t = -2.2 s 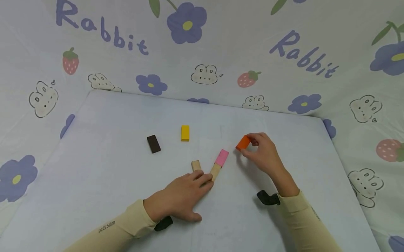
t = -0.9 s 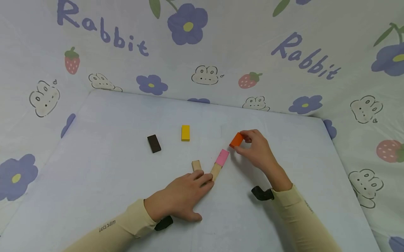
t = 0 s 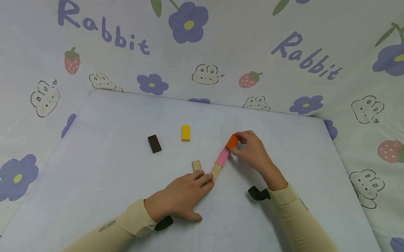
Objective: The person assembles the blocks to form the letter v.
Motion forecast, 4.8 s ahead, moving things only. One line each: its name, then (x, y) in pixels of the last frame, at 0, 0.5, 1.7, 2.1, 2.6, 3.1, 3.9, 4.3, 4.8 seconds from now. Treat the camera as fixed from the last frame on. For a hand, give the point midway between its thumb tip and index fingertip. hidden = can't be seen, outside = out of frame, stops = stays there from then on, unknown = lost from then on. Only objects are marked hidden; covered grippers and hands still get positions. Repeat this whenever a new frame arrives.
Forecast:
right hand: (234, 141) (232, 142) (231, 143) (232, 141) (237, 143) (240, 148) (221, 167) (214, 174) (207, 181)

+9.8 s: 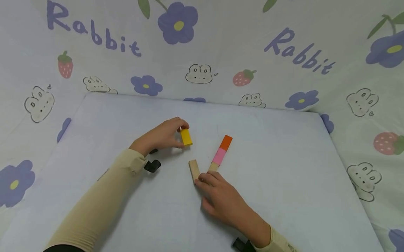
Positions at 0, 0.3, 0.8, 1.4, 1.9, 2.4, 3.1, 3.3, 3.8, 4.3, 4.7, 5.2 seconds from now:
yellow block: (186, 137) (187, 138) (186, 139) (187, 140) (189, 142) (189, 145) (190, 150) (190, 152) stops
left hand: (191, 137) (192, 138) (192, 139) (193, 140) (194, 142) (195, 144) (195, 149) stops

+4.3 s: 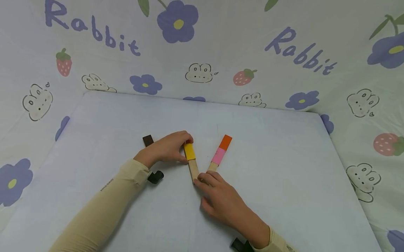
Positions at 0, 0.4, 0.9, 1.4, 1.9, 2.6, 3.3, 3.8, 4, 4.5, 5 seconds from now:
dark brown block: (148, 141) (148, 141) (148, 141) (148, 141) (148, 141) (148, 141) (148, 141) (148, 150) (149, 150) (146, 150) (155, 149)
left hand: (195, 151) (195, 151) (194, 149) (188, 140) (172, 134) (157, 133) (155, 141) (159, 142) (159, 142) (159, 142) (164, 140)

